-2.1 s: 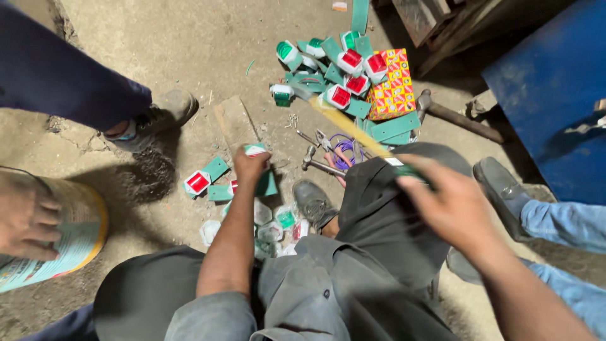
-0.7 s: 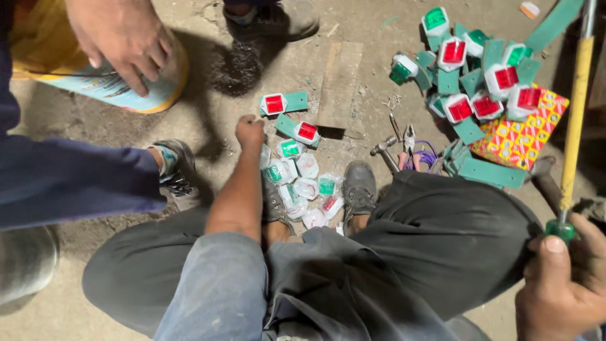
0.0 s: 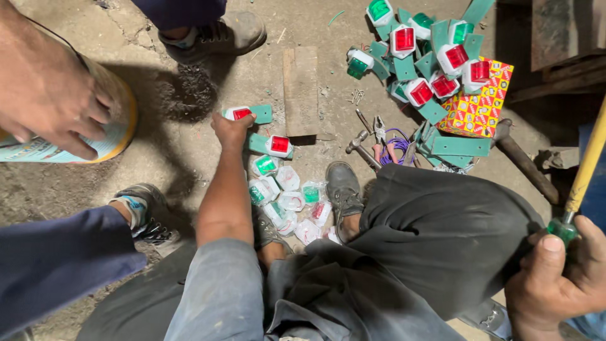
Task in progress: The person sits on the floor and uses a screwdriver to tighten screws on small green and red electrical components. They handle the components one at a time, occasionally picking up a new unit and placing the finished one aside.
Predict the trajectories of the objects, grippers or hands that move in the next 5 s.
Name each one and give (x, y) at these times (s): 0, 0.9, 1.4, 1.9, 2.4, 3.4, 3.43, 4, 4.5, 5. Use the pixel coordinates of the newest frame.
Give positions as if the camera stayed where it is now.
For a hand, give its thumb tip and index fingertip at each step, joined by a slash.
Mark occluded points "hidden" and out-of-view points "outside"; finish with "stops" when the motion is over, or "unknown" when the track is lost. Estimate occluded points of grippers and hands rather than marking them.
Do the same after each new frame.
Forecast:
yellow screwdriver with green handle: (585, 170) outside (394, 134) (300, 147) (299, 141) (336, 157) (335, 159) (326, 186) stops
red and green light unit on green strap: (245, 115) (253, 189) (293, 255) (338, 275) (339, 240) (291, 162) (291, 159) (280, 153) (280, 148) (279, 146)
left hand: (254, 115)/(217, 111) (232, 138)/(235, 129) (259, 155)/(276, 151) (298, 161)/(316, 157) (311, 158)/(327, 156) (309, 158)/(293, 140) (306, 157)/(290, 141) (299, 157)/(282, 127) (299, 150)/(284, 128) (300, 146)/(284, 128)
right hand: (551, 237)/(572, 221) (559, 240)/(598, 218) (408, 205)/(410, 171) (340, 200)/(332, 186) (337, 191)/(335, 193) (350, 191)/(352, 170) (349, 192)/(352, 168) (352, 221)/(356, 199) (347, 219)/(352, 199) (346, 220)/(351, 200)

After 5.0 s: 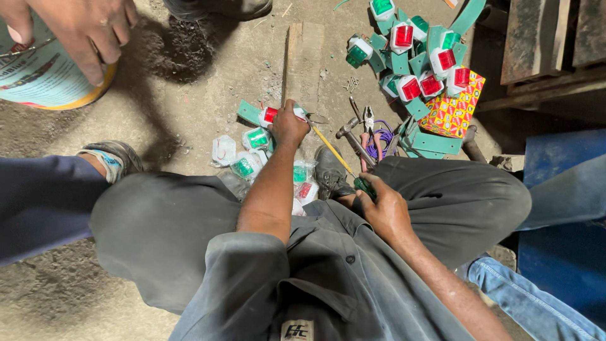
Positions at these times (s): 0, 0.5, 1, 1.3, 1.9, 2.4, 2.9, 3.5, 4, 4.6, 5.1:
yellow screwdriver with green handle: (339, 157) (341, 158) (341, 158) (341, 157) (349, 156) (348, 158) (348, 162) (349, 155) (352, 163) (349, 157) (346, 155)
right hand: (359, 193)/(364, 175) (360, 193)/(365, 175) (360, 194)/(365, 176) (361, 192)/(363, 174) (373, 177)/(371, 171) (367, 181)/(368, 183) (363, 185)/(367, 184) (367, 180)/(369, 175) (366, 179)/(362, 176) (370, 179)/(372, 173) (365, 181)/(371, 167)

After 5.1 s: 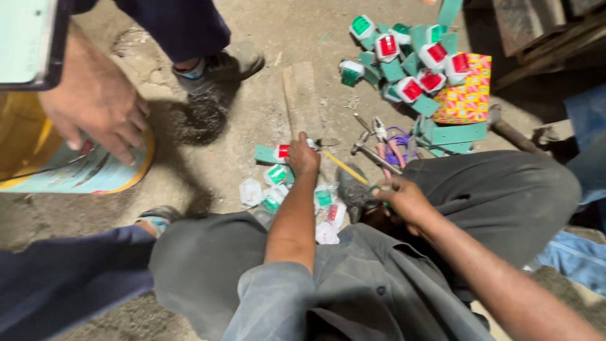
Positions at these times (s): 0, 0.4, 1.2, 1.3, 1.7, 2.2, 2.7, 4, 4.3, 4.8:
yellow screwdriver with green handle: (352, 173) (347, 173) (349, 167) (348, 170) (348, 164) (344, 167) (352, 175) (358, 125) (317, 122) (298, 103)
red and green light unit on green strap: (312, 144) (310, 145) (310, 144) (311, 142) (310, 144) (309, 141) (309, 142) (317, 145) (336, 140) (338, 152)
left hand: (313, 152)/(304, 137) (314, 152)/(305, 137) (309, 151)/(302, 136) (310, 151)/(303, 135) (310, 152)/(302, 137) (313, 153)/(302, 134) (308, 152)/(301, 136) (331, 130)/(303, 116) (325, 132)/(327, 120) (321, 131)/(315, 117)
right hand: (377, 194)/(380, 179) (368, 196)/(362, 184) (376, 192)/(373, 177) (374, 190)/(372, 179) (376, 194)/(369, 172) (373, 185)/(367, 172) (370, 191)/(362, 185) (373, 173)/(377, 155) (330, 172)/(340, 151) (324, 139)/(330, 122)

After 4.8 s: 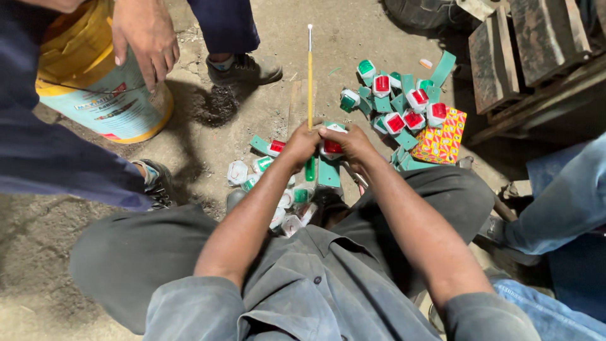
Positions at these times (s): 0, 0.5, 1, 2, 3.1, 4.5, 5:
yellow screwdriver with green handle: (311, 104) (282, 145) (287, 164) (289, 162) (285, 157) (286, 161) (282, 159)
red and green light unit on green strap: (331, 148) (329, 139) (312, 140) (312, 136) (312, 138) (313, 140) (310, 144)
left hand: (322, 129)/(321, 121) (281, 177)/(272, 166) (279, 188)/(272, 181) (280, 186)/(272, 179) (270, 183)/(267, 172) (270, 182)/(268, 173) (265, 181)/(267, 171)
right hand: (323, 130)/(332, 127) (313, 144)/(331, 130) (306, 149)/(317, 134) (306, 145)/(313, 130) (308, 144)/(313, 132) (307, 149)/(315, 135) (306, 149)/(314, 135)

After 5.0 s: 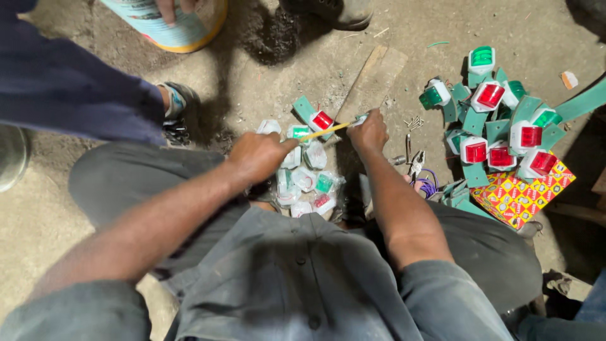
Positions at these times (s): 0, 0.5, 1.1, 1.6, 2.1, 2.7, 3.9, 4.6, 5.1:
yellow screwdriver with green handle: (315, 134) (317, 128) (313, 144) (316, 141) (318, 133) (319, 136) (319, 128) (315, 148) (316, 141)
left hand: (286, 154)/(292, 142) (281, 154)/(288, 143) (289, 158)/(289, 152) (289, 156)/(290, 145) (284, 153)/(291, 142) (286, 147)/(288, 143) (285, 147)/(288, 139) (296, 157)/(294, 152) (295, 164)/(293, 157)

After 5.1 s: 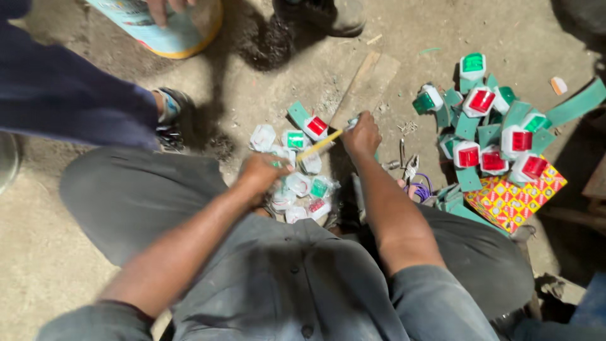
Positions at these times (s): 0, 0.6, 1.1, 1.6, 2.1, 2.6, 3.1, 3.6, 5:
yellow screwdriver with green handle: (311, 152) (311, 135) (313, 130) (311, 139) (315, 145) (307, 155) (312, 148) (311, 135) (313, 137)
left hand: (290, 173)/(288, 167) (274, 154)/(281, 145) (283, 158)/(284, 151) (286, 157)/(283, 145) (290, 161)/(290, 150) (289, 157)/(284, 156) (288, 164)/(287, 155) (278, 161)/(286, 150) (283, 158)/(286, 145)

